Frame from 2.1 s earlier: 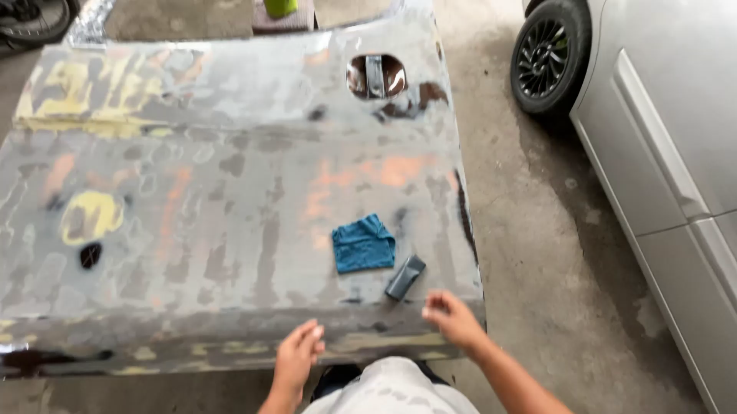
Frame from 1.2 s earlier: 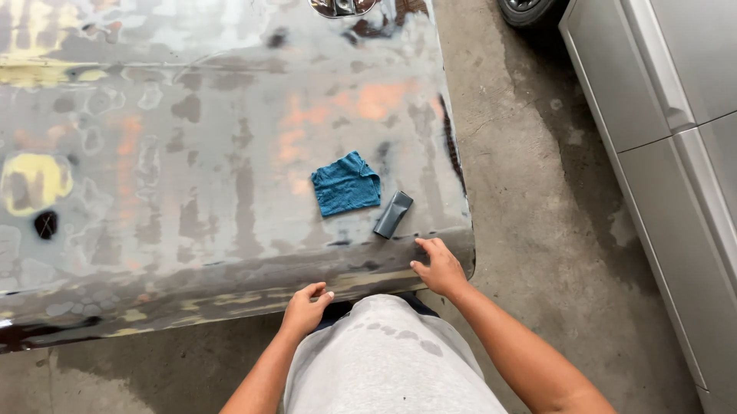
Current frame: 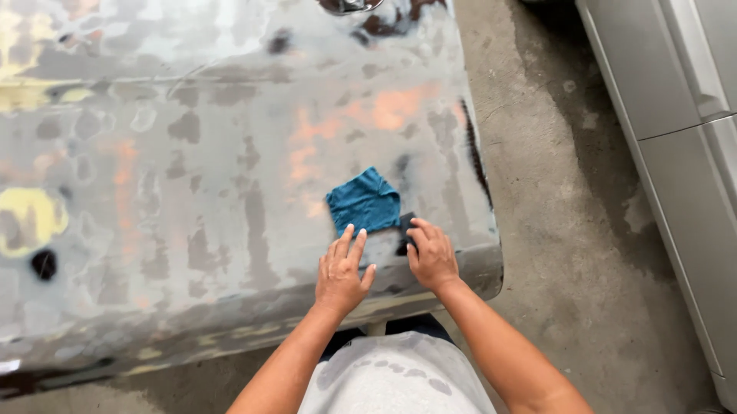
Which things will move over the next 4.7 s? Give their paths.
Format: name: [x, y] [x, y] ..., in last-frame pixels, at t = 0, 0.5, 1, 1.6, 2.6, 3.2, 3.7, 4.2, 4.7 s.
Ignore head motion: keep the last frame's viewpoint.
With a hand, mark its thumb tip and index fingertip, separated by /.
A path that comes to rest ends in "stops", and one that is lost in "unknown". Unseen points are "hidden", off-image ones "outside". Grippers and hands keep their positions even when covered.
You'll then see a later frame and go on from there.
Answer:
blue cloth: [364, 204] [365, 163] [435, 50] [263, 103] [304, 128] stops
dark sanding block: [409, 233] [439, 130] [441, 125] [439, 127] [384, 189] [395, 111] [411, 59] [420, 33] [332, 75]
left hand: [372, 268]/[362, 231] [395, 176]/[383, 145] [463, 58]/[453, 27] [291, 92]/[259, 77] [334, 129]/[300, 106] stops
right hand: [410, 244]/[413, 231] [441, 147]/[439, 130] [442, 143]/[440, 127] [438, 143]/[437, 126] [404, 186]/[389, 174] [409, 122]/[393, 115] [416, 68]/[408, 66] [410, 47]/[410, 39] [349, 93]/[332, 79]

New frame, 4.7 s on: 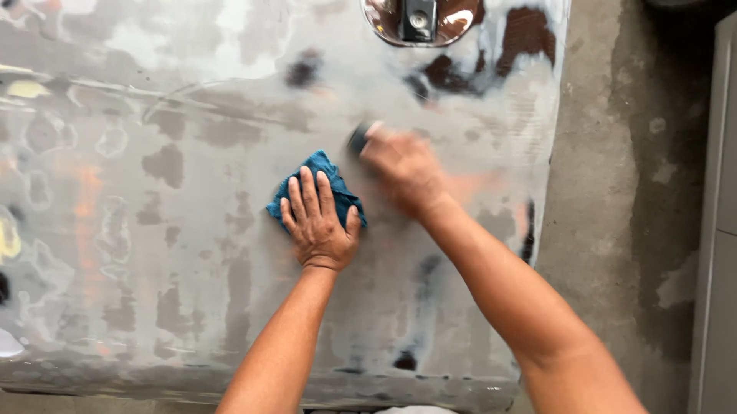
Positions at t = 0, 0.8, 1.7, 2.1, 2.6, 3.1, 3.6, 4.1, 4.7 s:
blue cloth: [317, 195] [316, 201] [317, 202] [318, 202] [317, 199] [317, 200] [421, 152] [510, 201] [403, 351]
dark sanding block: [368, 143] [377, 159] [521, 128] [482, 151] [493, 120] [512, 181] [509, 246] [524, 313] [513, 373]
left hand: [355, 208]/[319, 173] [354, 208]/[318, 174] [353, 209]/[317, 174] [355, 209]/[319, 173] [352, 210]/[320, 173] [353, 208]/[319, 171] [460, 174]/[446, 126] [538, 241]/[556, 198] [423, 386]/[438, 348]
right hand: [386, 170]/[367, 150] [393, 181]/[382, 164] [506, 149]/[505, 134] [488, 170]/[480, 162] [486, 138]/[485, 124] [509, 200]/[508, 186] [507, 265]/[509, 251] [518, 330]/[522, 317] [507, 383]/[515, 373]

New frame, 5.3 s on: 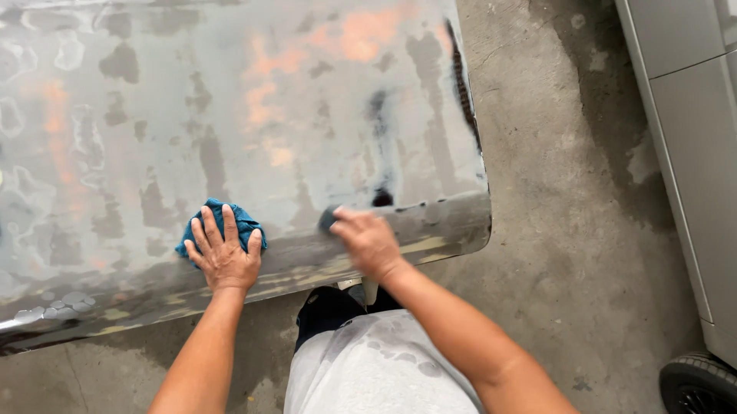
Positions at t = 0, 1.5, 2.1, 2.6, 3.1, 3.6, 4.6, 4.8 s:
blue cloth: [222, 233] [263, 83] [257, 74] stops
dark sanding block: [336, 222] [359, 106] [343, 134] [319, 71] outside outside [382, 87] [417, 40]
left hand: [258, 234]/[226, 207] [304, 94]/[274, 54] [298, 81]/[266, 42] [296, 85]/[265, 47] [280, 79]/[259, 49] [277, 80]/[258, 48] [281, 80]/[261, 49] [285, 78]/[259, 48]
right hand: [348, 237]/[337, 226] [381, 121]/[362, 112] [376, 134]/[352, 134] [350, 79]/[328, 72] outside outside [401, 97]/[381, 88] [421, 61]/[411, 38]

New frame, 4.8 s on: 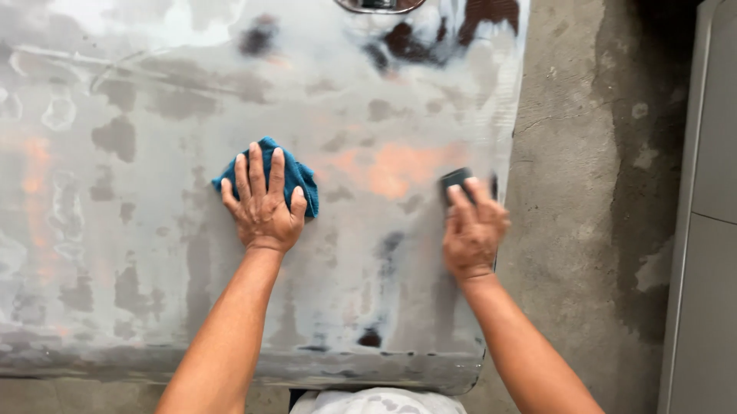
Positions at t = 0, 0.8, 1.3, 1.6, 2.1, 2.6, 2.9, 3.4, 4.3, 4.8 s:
blue cloth: [267, 181] [490, 153] [240, 106] [278, 216] [388, 170] [340, 293] [194, 302] [191, 308] [198, 310] [234, 314]
dark sanding block: [458, 189] [396, 213] [398, 214] [396, 213] [480, 247] [474, 243] [350, 294] [457, 340] [335, 371] [313, 365]
left hand: [300, 189]/[278, 149] [522, 185]/[538, 139] [285, 115]/[246, 77] [316, 226]/[286, 191] [424, 189]/[412, 144] [366, 315]/[366, 275] [227, 305]/[192, 278] [228, 307]/[194, 280] [230, 310]/[195, 283] [264, 316]/[236, 286]
right hand: [456, 210]/[452, 188] [408, 245]/[405, 216] [408, 237]/[395, 219] [405, 234]/[394, 216] [476, 267]/[475, 250] [471, 260]/[474, 238] [358, 314]/[342, 295] [448, 350]/[454, 332] [353, 388]/[335, 372] [330, 383]/[314, 366]

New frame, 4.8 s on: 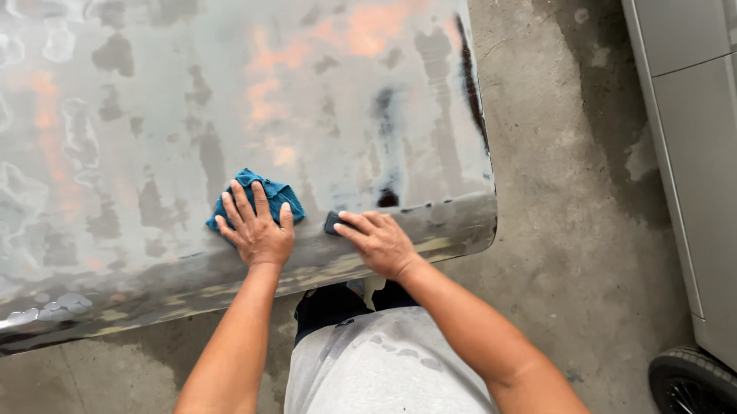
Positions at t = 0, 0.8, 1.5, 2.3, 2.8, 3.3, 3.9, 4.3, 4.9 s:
blue cloth: [256, 206] [382, 121] [346, 78] [345, 79] [348, 79] [344, 77] [344, 78] [356, 26] [432, 64]
dark sanding block: [340, 224] [456, 50] outside [424, 178] [411, 103] outside outside [430, 151] [457, 140]
left hand: [284, 204]/[252, 180] [414, 135]/[400, 99] [380, 87]/[353, 55] [380, 89]/[353, 57] [381, 87]/[354, 53] [381, 84]/[356, 52] [381, 84]/[356, 53] [395, 34]/outside [462, 76]/[456, 39]
right hand: [360, 239]/[341, 223] [459, 63]/[453, 51] [447, 4]/outside [453, 177]/[427, 180] [432, 114]/[411, 108] outside [437, 5]/outside [457, 168]/[433, 153] [467, 159]/[460, 141]

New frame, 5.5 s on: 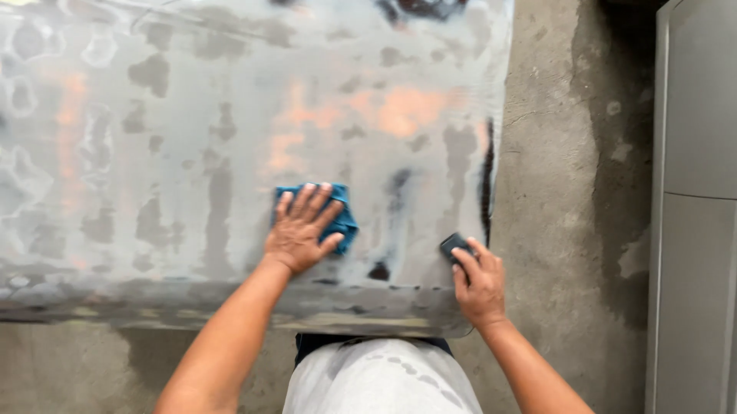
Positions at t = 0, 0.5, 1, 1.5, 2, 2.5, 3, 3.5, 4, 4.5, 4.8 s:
blue cloth: [314, 217] [243, 257] [269, 255] [362, 175] [373, 151] stops
dark sanding block: [457, 251] [306, 270] [431, 244] [456, 138] [453, 161] [453, 243] [443, 284] [481, 156] [492, 69] [492, 149] [480, 168]
left hand: [340, 235]/[338, 199] [274, 271]/[255, 238] [299, 270]/[287, 234] [392, 191]/[377, 154] [401, 170]/[390, 130] stops
right hand: [456, 268]/[454, 251] [313, 288]/[304, 274] [426, 257]/[424, 243] [462, 153]/[454, 142] [469, 169]/[455, 165] [480, 247]/[456, 245] [473, 277]/[448, 274] [484, 168]/[480, 158] [496, 83]/[492, 69] [498, 160]/[493, 151] [489, 178]/[482, 171]

